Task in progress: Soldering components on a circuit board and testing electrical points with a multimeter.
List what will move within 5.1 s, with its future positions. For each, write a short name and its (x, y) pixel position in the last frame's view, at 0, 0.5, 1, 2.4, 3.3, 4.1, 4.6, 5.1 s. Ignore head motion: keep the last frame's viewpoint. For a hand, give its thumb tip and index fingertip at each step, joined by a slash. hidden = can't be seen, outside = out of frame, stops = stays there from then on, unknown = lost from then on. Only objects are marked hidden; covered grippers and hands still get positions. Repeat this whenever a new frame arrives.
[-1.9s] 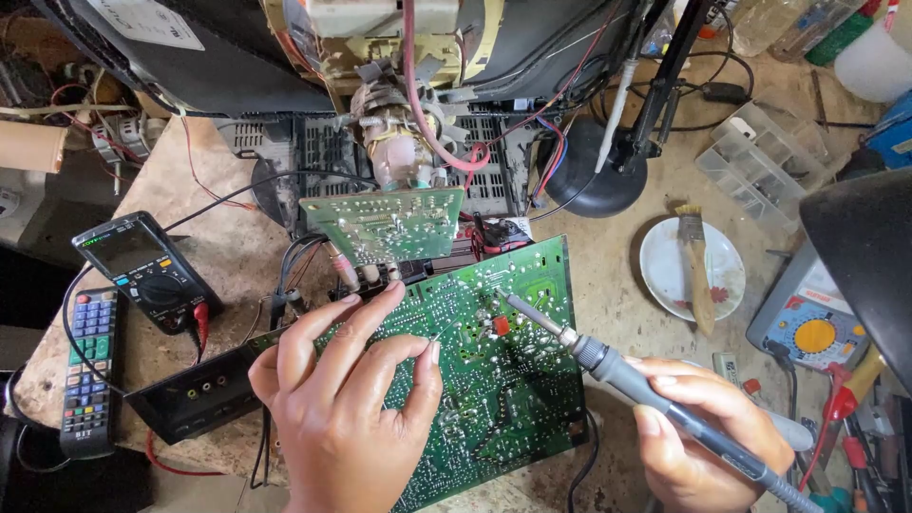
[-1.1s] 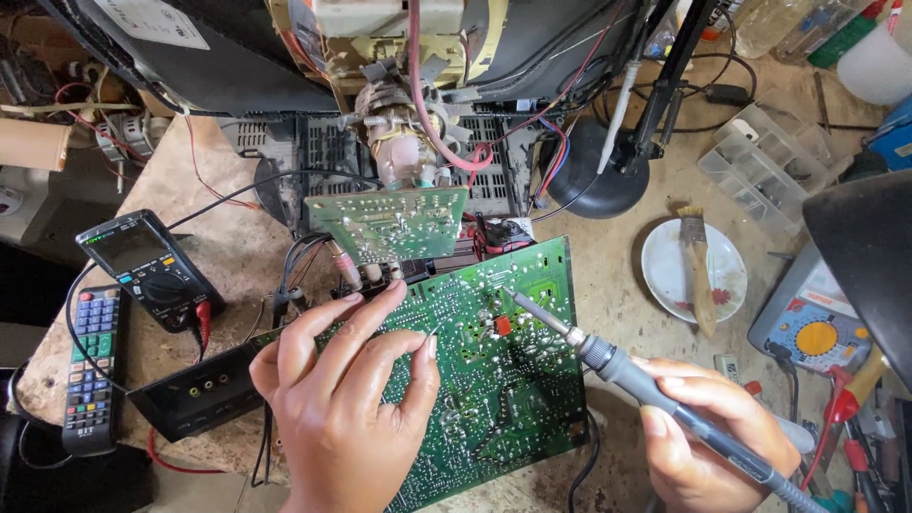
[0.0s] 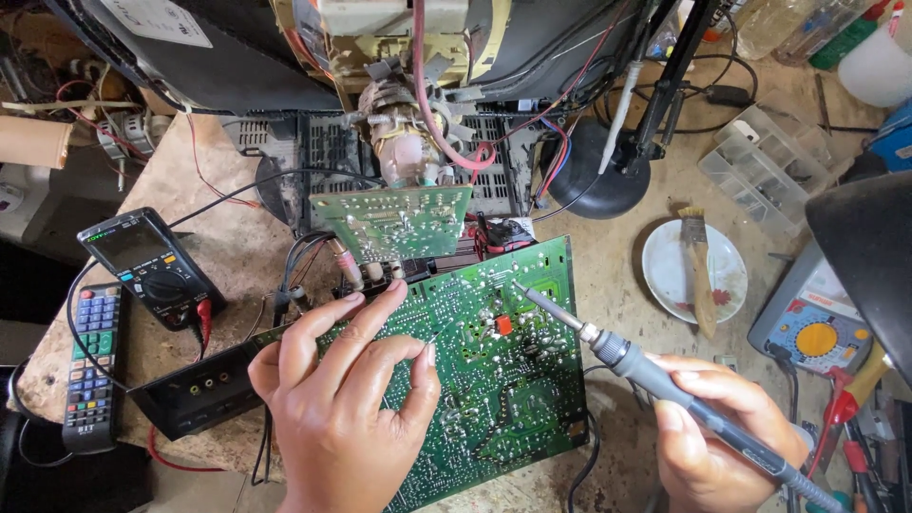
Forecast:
grey soldering iron: (670, 390) (670, 391) (669, 390) (675, 392) (689, 392) stops
left hand: (415, 337)/(420, 360) (413, 338)/(421, 362) (416, 337)/(419, 357) (431, 324)/(431, 343) (447, 331)/(446, 350) (445, 329)/(445, 348) (442, 345)/(451, 362) (446, 349)/(451, 368)
right hand: (667, 405)/(685, 377) (667, 403)/(683, 378) (668, 405)/(684, 377) (676, 410)/(692, 379) (680, 410)/(704, 379) (674, 404)/(695, 377) (677, 409)/(699, 378) (680, 408)/(701, 380)

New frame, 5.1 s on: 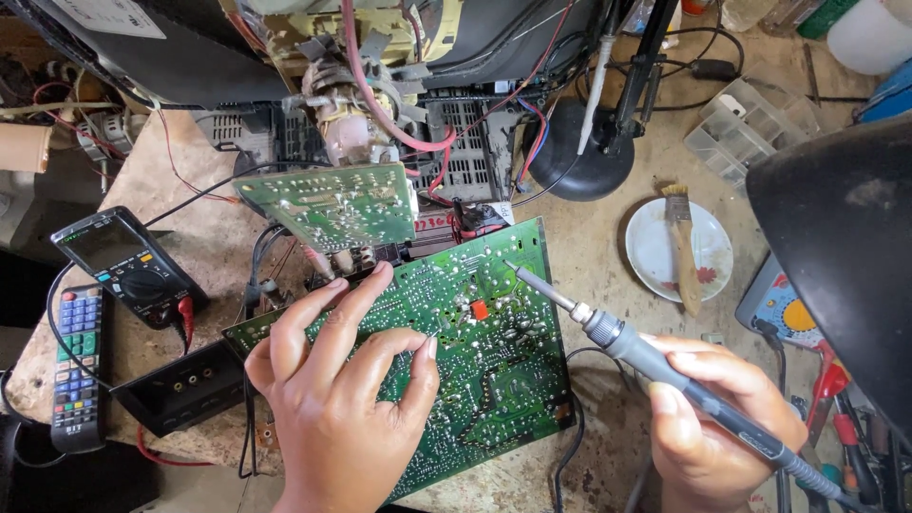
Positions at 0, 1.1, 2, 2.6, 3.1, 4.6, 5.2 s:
left hand: (417, 335)/(423, 354) (405, 353)/(406, 380) (396, 334)/(400, 358) (395, 327)/(399, 355) (395, 332)/(399, 357) (386, 327)/(386, 355) (384, 328)/(388, 353)

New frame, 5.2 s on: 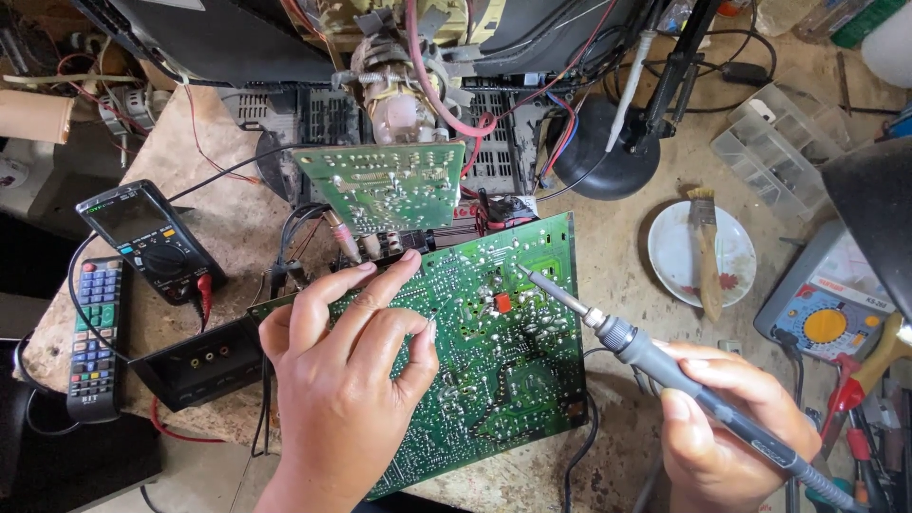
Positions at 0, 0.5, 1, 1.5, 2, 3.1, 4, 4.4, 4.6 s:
grey soldering iron: (674, 376) (674, 376) (653, 402) (639, 406) (646, 402) (644, 402) (659, 394) stops
right hand: (666, 393)/(689, 365) (665, 394)/(690, 364) (635, 410)/(652, 384) (610, 403)/(621, 385) (623, 399)/(634, 380) (620, 402)/(632, 379) (643, 395)/(659, 376) stops

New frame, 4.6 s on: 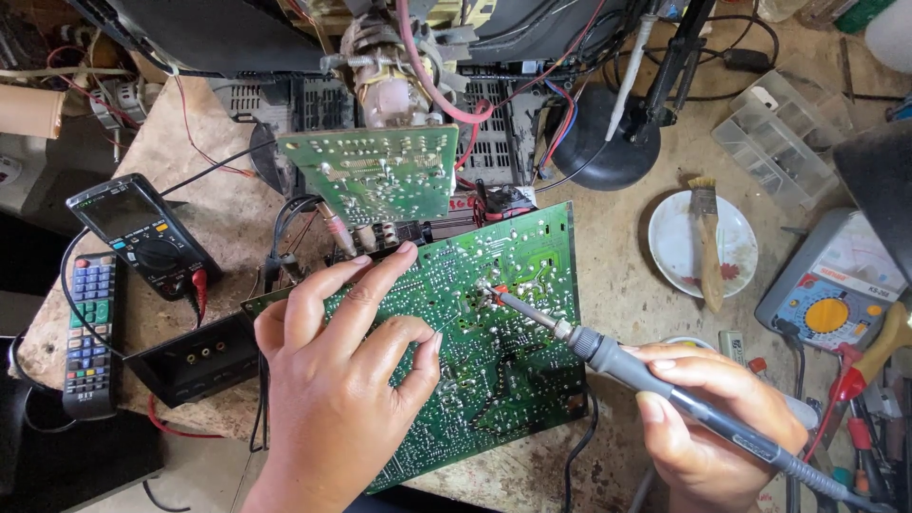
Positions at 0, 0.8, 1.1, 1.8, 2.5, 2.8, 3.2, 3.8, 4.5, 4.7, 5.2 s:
grey soldering iron: (658, 388) (662, 388) (660, 387) (634, 396) (623, 393) (622, 392) (623, 392) (637, 394) (623, 385) stops
left hand: (420, 324)/(420, 351) (421, 326)/(422, 350) (422, 324)/(422, 351) (418, 322)/(418, 349) (415, 320)/(415, 347) (416, 321)/(416, 349) (414, 320)/(416, 347) (414, 314)/(411, 342) (415, 309)/(412, 339) stops
right hand: (644, 390)/(661, 367) (647, 389)/(668, 370) (648, 391)/(667, 369) (609, 395)/(617, 370) (598, 398)/(607, 373) (599, 396)/(607, 371) (599, 397)/(607, 370) (623, 400)/(631, 372) (601, 393)/(610, 364) stops

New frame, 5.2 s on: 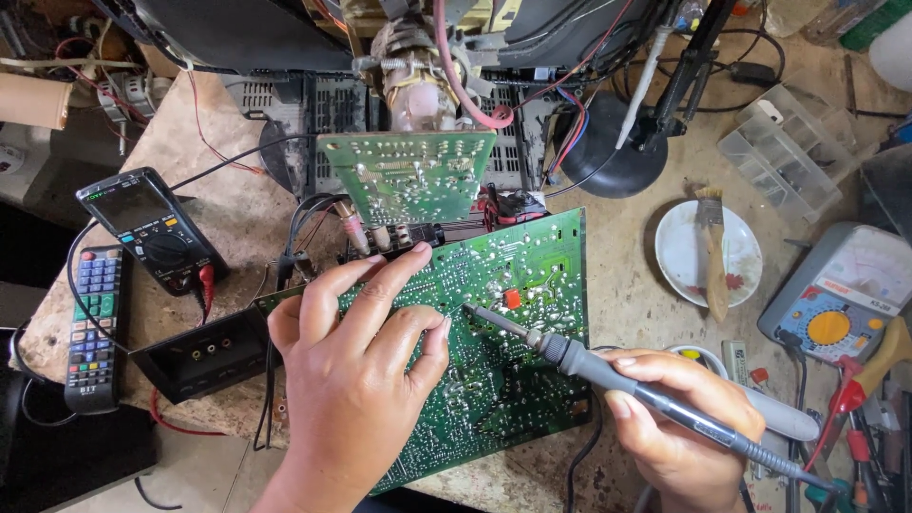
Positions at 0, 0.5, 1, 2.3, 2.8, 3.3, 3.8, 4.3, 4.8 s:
grey soldering iron: (636, 390) (650, 389) (666, 385) outside outside outside stops
grey multimeter probe with red tip and red lead: hidden hidden hidden hidden hidden (774, 511) (784, 505) outside (610, 380)
grey multimeter probe with black lead: hidden hidden hidden hidden hidden outside outside outside (320, 498)
right hand: (610, 396)/(622, 369) (633, 400)/(647, 369) (650, 391)/(666, 363) outside outside outside outside outside (638, 395)/(589, 363)

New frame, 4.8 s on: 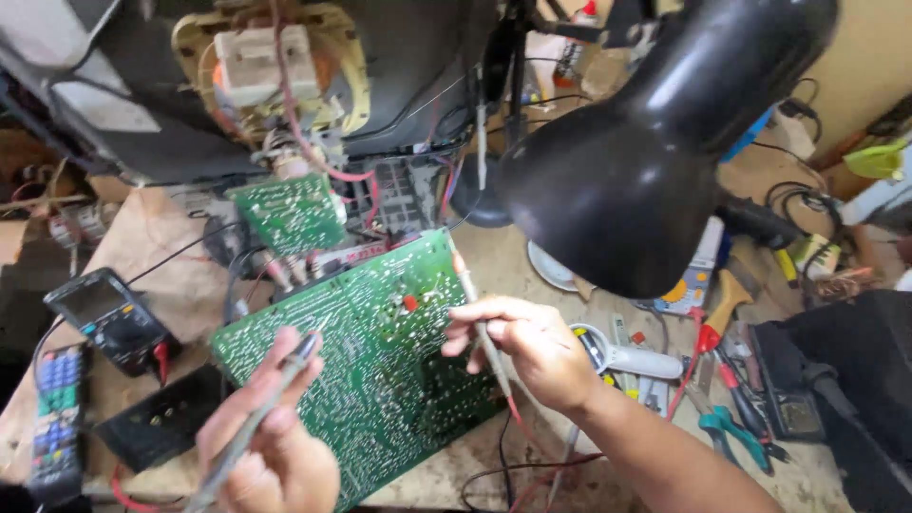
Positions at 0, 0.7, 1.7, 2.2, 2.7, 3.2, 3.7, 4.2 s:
grey multimeter probe with red tip and red lead: (483, 335) (482, 320) (454, 356) (448, 359) (463, 368) (449, 384) stops
grey multimeter probe with black lead: (251, 425) (271, 374) (297, 347) (287, 344) (293, 342) (302, 347) stops
left hand: (275, 416)/(266, 385) (325, 347)/(321, 337) (341, 319)/(339, 310) (339, 314)/(339, 308) (338, 321)/(339, 312) stops
right hand: (489, 330)/(453, 317) (465, 320)/(452, 299) (419, 342)/(415, 329) (420, 343)/(416, 331) (427, 351)/(423, 338) (400, 356)/(400, 335) (398, 352)/(398, 337) (397, 348)/(397, 335)

